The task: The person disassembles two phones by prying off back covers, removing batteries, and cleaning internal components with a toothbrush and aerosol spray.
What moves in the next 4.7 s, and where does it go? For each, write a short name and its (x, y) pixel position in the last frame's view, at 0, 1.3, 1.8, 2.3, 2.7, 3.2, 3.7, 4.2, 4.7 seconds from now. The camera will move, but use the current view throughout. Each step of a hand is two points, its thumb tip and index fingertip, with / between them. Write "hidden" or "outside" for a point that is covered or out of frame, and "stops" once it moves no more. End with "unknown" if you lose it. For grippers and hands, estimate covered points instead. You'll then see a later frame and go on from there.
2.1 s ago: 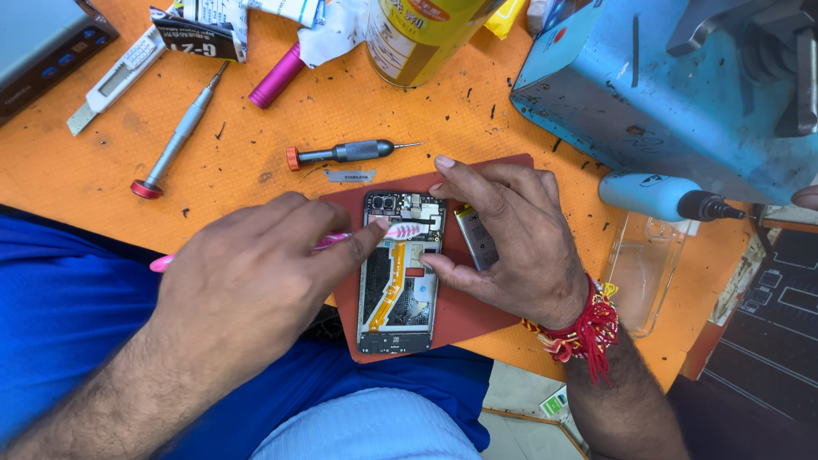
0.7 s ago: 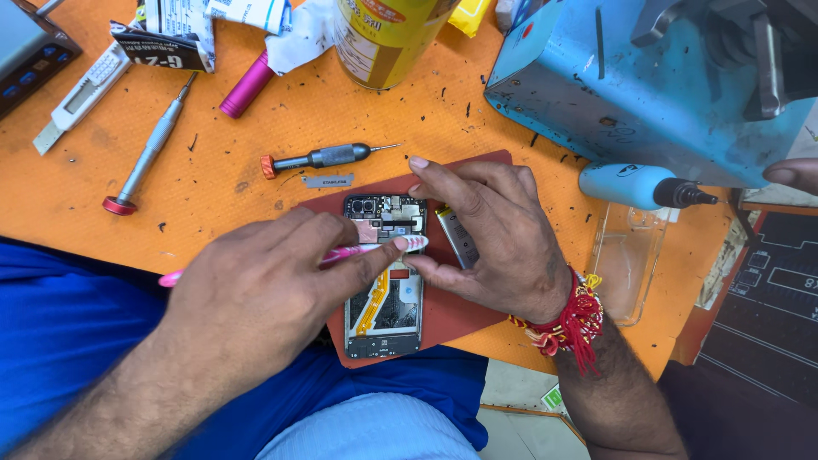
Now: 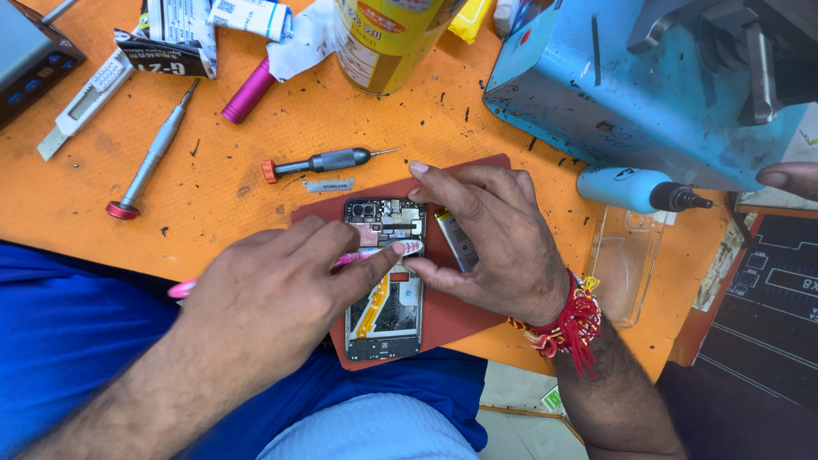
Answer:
pink and white toothbrush: (297, 268) (288, 262) (273, 254) (284, 252) (271, 252) (292, 256) (240, 240) (248, 243) (246, 237)
left hand: (340, 295)/(386, 254) (328, 284)/(383, 242) (321, 286)/(368, 244) (337, 280)/(380, 243) (321, 286)/(361, 251) (339, 284)/(383, 250) (297, 253)/(329, 223) (298, 260)/(327, 227) (297, 249)/(336, 213)
right hand: (413, 264)/(420, 163) (412, 268)/(422, 167) (414, 266)/(424, 166) (415, 267)/(422, 166) (413, 266)/(420, 165) (412, 267)/(420, 167) (412, 259)/(404, 217) (412, 268)/(389, 247) (415, 271)/(390, 250)

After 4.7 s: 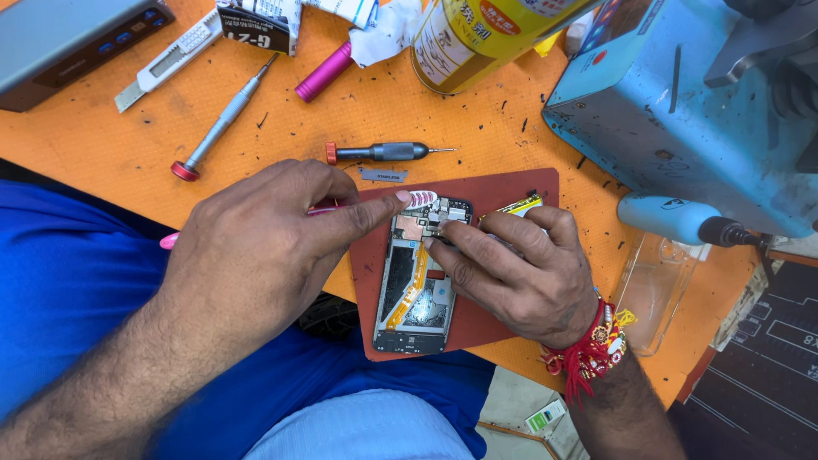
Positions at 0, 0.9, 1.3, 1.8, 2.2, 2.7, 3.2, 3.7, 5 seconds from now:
pink and white toothbrush: (304, 215) (303, 216) (316, 235) (322, 244) (337, 248) (318, 246) (328, 246) (339, 249) (317, 247)
left hand: (350, 233)/(394, 203) (355, 235)/(381, 210) (360, 256)/(403, 225) (378, 279)/(423, 239) (384, 290)/(429, 255) (372, 291)/(417, 250) (382, 288)/(420, 250) (390, 291)/(431, 258) (373, 285)/(412, 248)
right hand: (455, 271)/(435, 247) (453, 262)/(431, 244) (475, 264)/(461, 238) (463, 270)/(472, 191) stops

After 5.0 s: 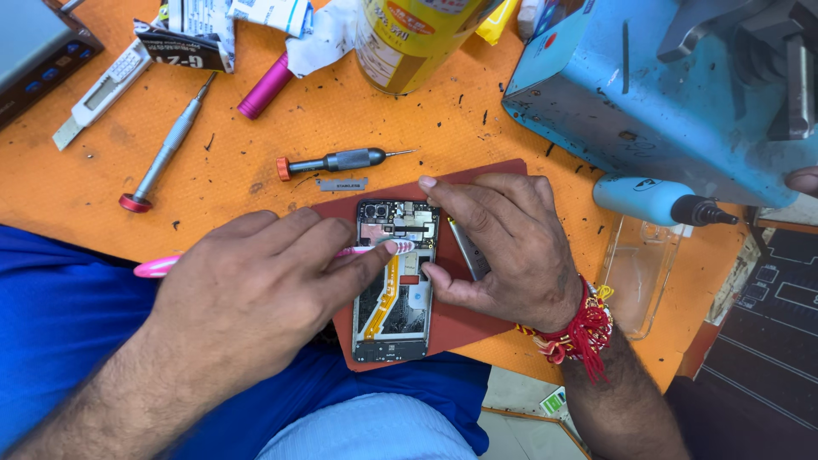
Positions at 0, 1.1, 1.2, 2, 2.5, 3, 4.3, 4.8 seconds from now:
pink and white toothbrush: (277, 258) (265, 233) (258, 223) (299, 259) (329, 356) (321, 349) (182, 181) outside
opened smartphone with exposed circuit board: (394, 281) (395, 278) (398, 276) (419, 272) (459, 245) (445, 259) (460, 255) (460, 255)
left hand: (339, 290)/(377, 249) (297, 226)/(290, 190) (297, 216)/(289, 189) (315, 263)/(310, 226) (365, 390)/(413, 380) (362, 377)/(429, 337) (190, 183)/(155, 29) unknown
right hand: (432, 269)/(428, 184) (442, 351)/(375, 333) (422, 341)/(368, 320) (408, 356)/(425, 223) (462, 356)/(481, 177) (441, 308)/(452, 183) (439, 214)/(512, 128) unknown

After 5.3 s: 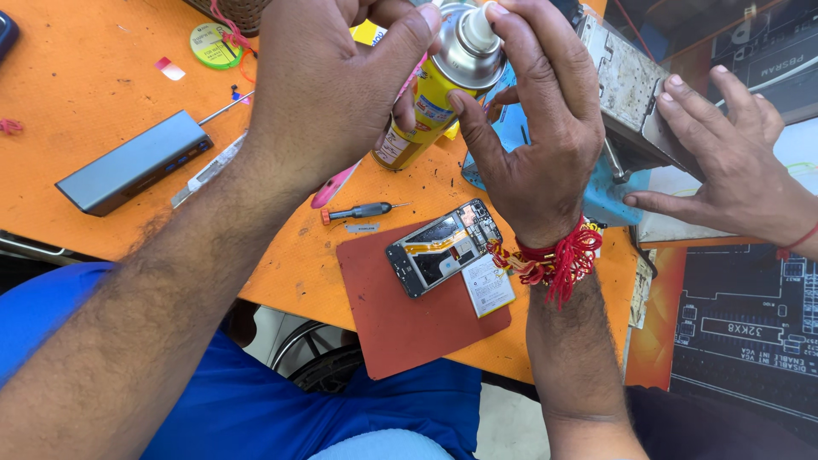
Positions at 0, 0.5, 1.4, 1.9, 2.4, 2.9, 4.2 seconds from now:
pink and white toothbrush: (390, 102) (396, 90) (312, 184) (322, 225) (382, 249) (433, 302) (410, 296)
opened smartphone with exposed circuit board: (444, 247) (444, 247) (428, 227) (437, 228) (458, 230) (457, 257) (453, 269)
left hand: (425, 16)/(427, 32) (435, 15)/outside (341, 122)/(367, 78) (361, 196)/(378, 156) (396, 247)/(396, 192) (454, 314)/(480, 264) (438, 316)/(465, 256)
right hand: (454, 83)/(498, 25) (448, 84)/(489, 11) (426, 269)/(398, 194) (430, 265)/(410, 196) (455, 257)/(443, 186) (644, 204)/(668, 96) (631, 201)/(657, 95)

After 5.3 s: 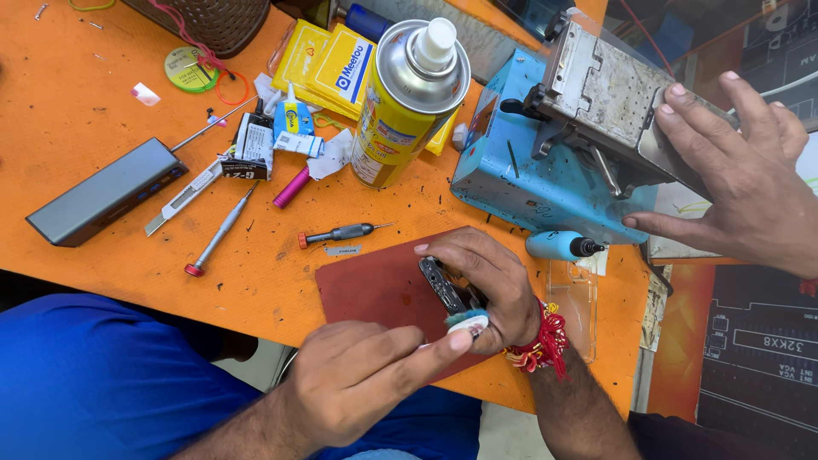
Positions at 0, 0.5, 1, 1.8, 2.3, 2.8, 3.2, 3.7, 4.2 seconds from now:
pink and white toothbrush: (403, 354) (380, 331) (387, 331) (365, 362) (368, 351) (376, 337) (392, 365) (400, 365) (403, 358)
opened smartphone with exposed circuit board: (450, 291) (456, 298) (451, 296) (457, 290) (452, 274) (451, 268) (454, 306) (450, 315) (447, 314)
left hand: (423, 373)/(455, 335) (416, 328)/(428, 285) (420, 333)/(439, 282) (400, 359)/(429, 307) (401, 352)/(427, 306) (405, 340)/(425, 296) (419, 365)/(433, 313) (436, 355)/(441, 307) (438, 349)/(449, 304)
right hand: (637, 230)/(665, 116) (637, 227)/(664, 115) (637, 226)/(664, 114) (635, 215)/(673, 99) (627, 207)/(668, 96) (622, 201)/(652, 97) (633, 246)/(660, 134) (641, 236)/(668, 121) (639, 231)/(668, 118)

